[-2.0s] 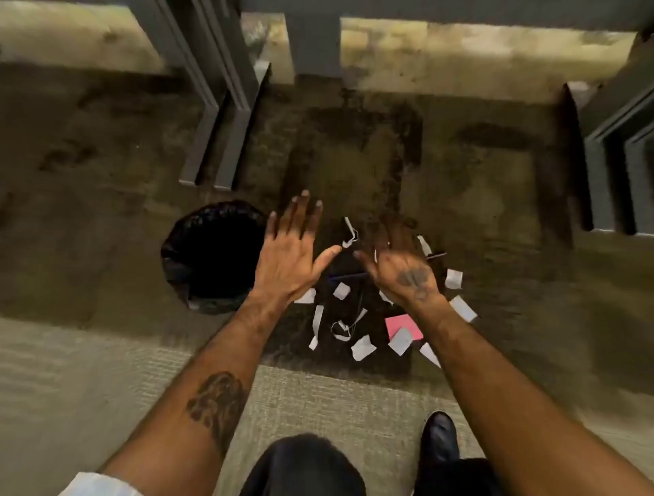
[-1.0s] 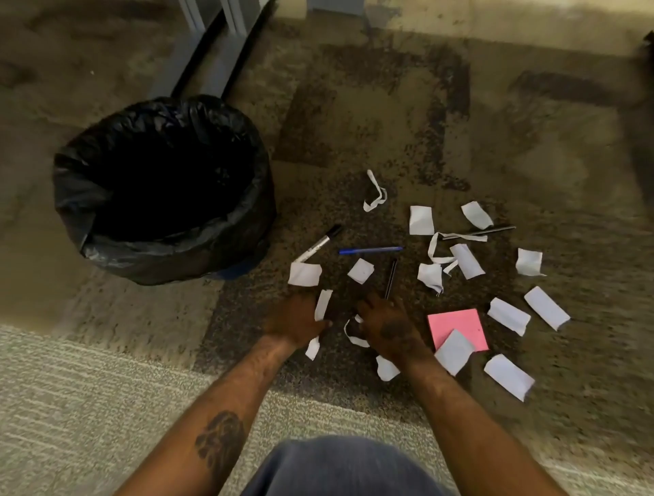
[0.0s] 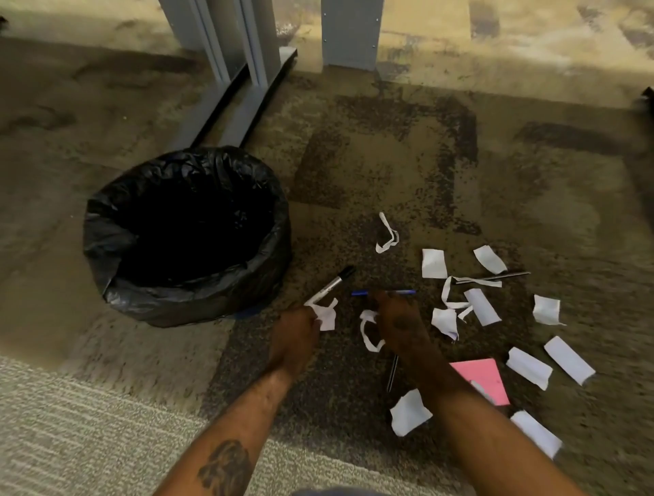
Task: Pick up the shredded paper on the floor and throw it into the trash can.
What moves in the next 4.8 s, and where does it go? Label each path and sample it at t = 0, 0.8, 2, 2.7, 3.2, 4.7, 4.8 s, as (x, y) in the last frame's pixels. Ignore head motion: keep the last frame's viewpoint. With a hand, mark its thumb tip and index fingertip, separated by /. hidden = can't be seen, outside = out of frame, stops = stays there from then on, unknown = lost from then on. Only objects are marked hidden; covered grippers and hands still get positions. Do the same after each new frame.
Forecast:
long white paper strip: (329, 308) (144, 169) hidden hidden hidden hidden hidden
white paper scrap: (324, 318) (186, 182) hidden hidden hidden hidden hidden
curled white paper strip: (369, 332) (239, 127) hidden hidden hidden hidden hidden
small white paper square: (368, 315) (216, 92) hidden hidden hidden hidden hidden
curled white paper strip: (388, 234) hidden (389, 234) (384, 245) (422, 267) (171, 192) (183, 207)
white paper square: (433, 263) (433, 263) (433, 263) (433, 263) (443, 263) (154, 231) (162, 243)
twisted white paper strip: (453, 290) (453, 290) (453, 290) (464, 275) (501, 281) (220, 208) (236, 218)
white paper scrap: (489, 259) (489, 259) (489, 259) (489, 259) (484, 254) (208, 171) (225, 185)
left hand: (316, 317)/(317, 318) (174, 172)/(158, 177) (401, 241)/(402, 218) (402, 254)/(401, 250) (443, 279)/(440, 271) (158, 205)/(153, 184) (170, 218)/(162, 182)
right hand: (373, 313)/(372, 293) (226, 109)/(223, 103) (476, 277)/(470, 274) (449, 286)/(449, 278) (488, 265)/(489, 265) (193, 181)/(197, 162) (201, 195)/(202, 170)

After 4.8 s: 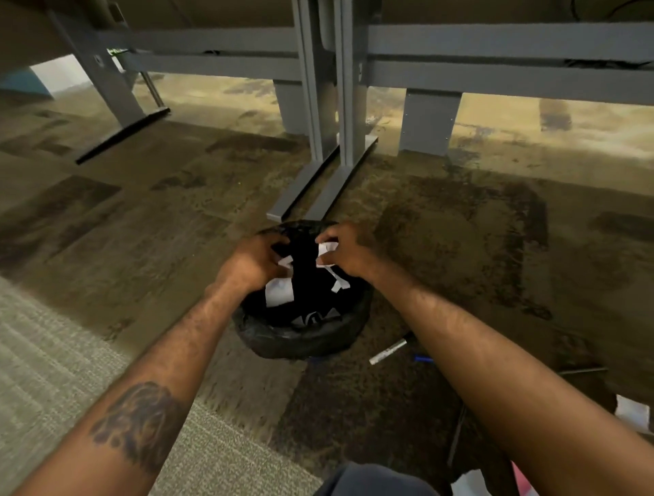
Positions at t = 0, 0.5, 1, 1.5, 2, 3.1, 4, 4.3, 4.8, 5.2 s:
crumpled white paper scrap: (514, 405) (514, 405) (524, 418) (553, 421) (537, 423) (291, 282) hidden hidden hidden hidden
white paper rectangle: (554, 397) (554, 397) (554, 397) (567, 405) (556, 415) (291, 268) hidden hidden hidden hidden
white paper rectangle: hidden hidden outside outside (651, 418) (328, 269) hidden hidden hidden hidden
white paper square: (632, 412) (632, 412) (632, 412) (642, 418) (643, 404) (317, 259) hidden hidden hidden hidden
torn white paper scrap: (470, 485) (470, 485) (470, 485) (470, 485) (470, 485) (470, 485) outside outside outside outside
white paper rectangle: (620, 477) (620, 477) (620, 477) (620, 477) (620, 477) hidden (619, 480) (601, 470) outside outside
left hand: (291, 274)/(288, 247) (481, 281)/(479, 257) (536, 417)/(542, 394) (571, 420)/(564, 407) (553, 414)/(552, 404) (291, 272)/(295, 246) (486, 489)/(501, 473) outside/(490, 486) outside outside
right hand: (315, 260)/(317, 241) (525, 316)/(522, 300) outside outside (653, 422)/(645, 408) (322, 256)/(321, 231) outside/(653, 473) (609, 485)/(608, 447) outside outside

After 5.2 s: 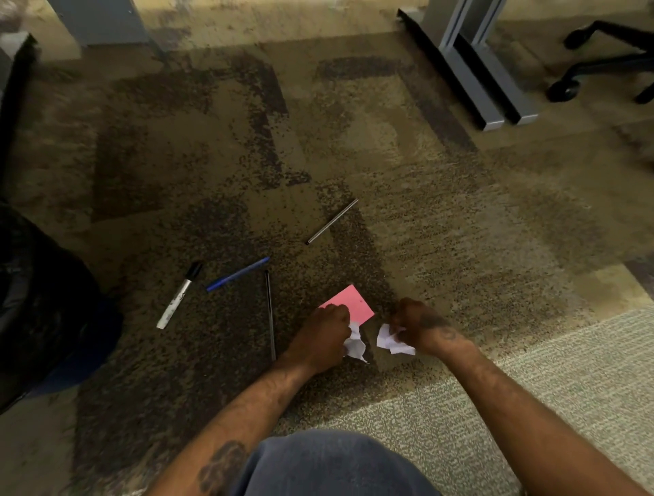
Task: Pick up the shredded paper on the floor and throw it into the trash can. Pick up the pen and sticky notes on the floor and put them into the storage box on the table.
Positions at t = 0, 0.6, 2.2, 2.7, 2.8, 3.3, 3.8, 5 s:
torn white paper scrap: (355, 349) (335, 318) hidden hidden hidden hidden hidden hidden
white paper rectangle: (354, 336) (341, 319) hidden hidden hidden hidden hidden hidden
pink sticky note pad: (348, 307) (348, 307) (348, 307) (348, 307) (348, 307) (348, 307) (348, 307) (306, 242)
thin dark metallic pen: (271, 314) (271, 314) (271, 314) (271, 314) (271, 314) (267, 304) (230, 267) (166, 250)
thin silver metallic pen: (332, 221) (332, 221) (332, 221) (332, 221) (332, 221) (336, 227) (253, 272) (191, 268)
left hand: (346, 341)/(341, 332) (334, 319)/(334, 316) outside (253, 296)/(235, 314) (275, 297)/(251, 315) (268, 302)/(263, 310) (230, 256)/(239, 253) (159, 225)/(184, 230)
right hand: (396, 332)/(398, 324) (385, 335)/(385, 334) (203, 194)/(211, 188) (334, 256)/(328, 258) unknown

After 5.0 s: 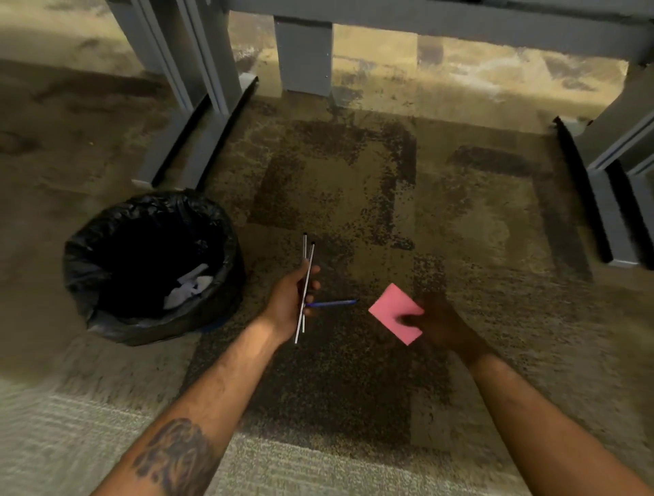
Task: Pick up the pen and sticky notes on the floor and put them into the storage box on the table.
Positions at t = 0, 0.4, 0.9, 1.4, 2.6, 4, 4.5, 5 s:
pink sticky note pad: (396, 313) (492, 137) hidden hidden hidden outside stops
thin dark metallic pen: (305, 283) outside hidden hidden hidden hidden hidden outside
left hand: (307, 265)/(320, 273) outside unknown
right hand: (395, 318)/(415, 321) (510, 169)/(484, 110) unknown

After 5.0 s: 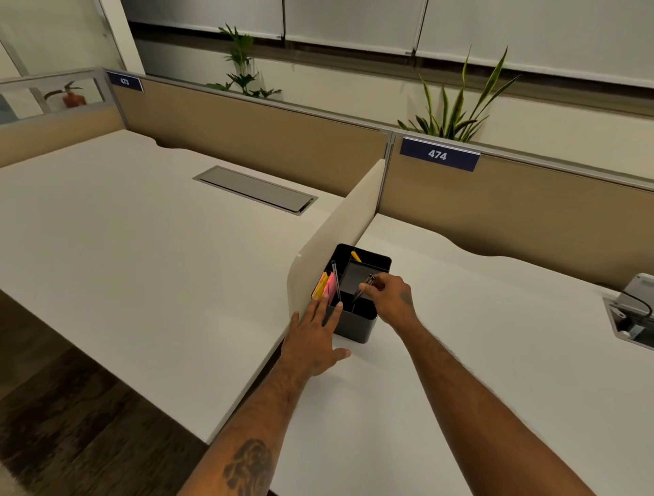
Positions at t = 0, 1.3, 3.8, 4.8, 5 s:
left hand: (350, 349)/(338, 300) outside outside outside outside
right hand: (362, 283)/(367, 282) outside outside outside outside

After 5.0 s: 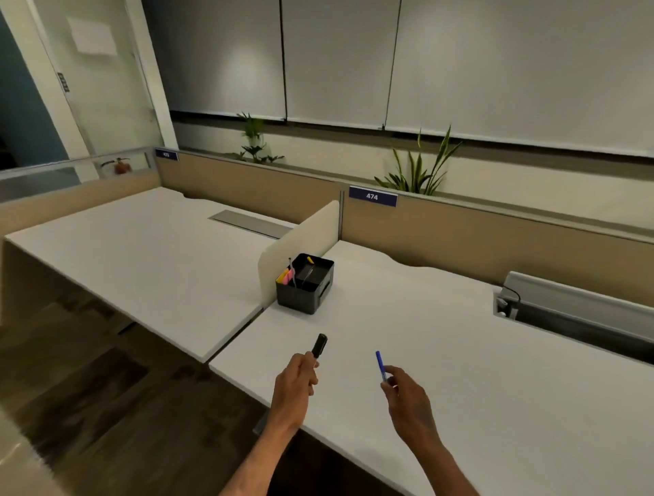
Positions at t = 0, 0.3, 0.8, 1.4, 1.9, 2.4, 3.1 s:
white marker with black cap: (316, 353) (317, 307) (297, 265) (294, 264) (303, 246) (309, 216) (301, 246)
blue ballpoint pen: (383, 372) (376, 329) (343, 263) (330, 255) (309, 237) (309, 237) hidden
left hand: (308, 354)/(320, 368) (310, 312)/(321, 325) (293, 273)/(304, 283) (291, 274)/(301, 280) (304, 259)/(311, 267) (304, 277)/(287, 265) (312, 286)/(286, 275)
right hand: (385, 382)/(381, 372) (376, 329)/(374, 320) (350, 260)/(350, 251) (335, 254)/(331, 252) (306, 246)/(306, 247) (323, 218)/(323, 217) (302, 250)/(305, 248)

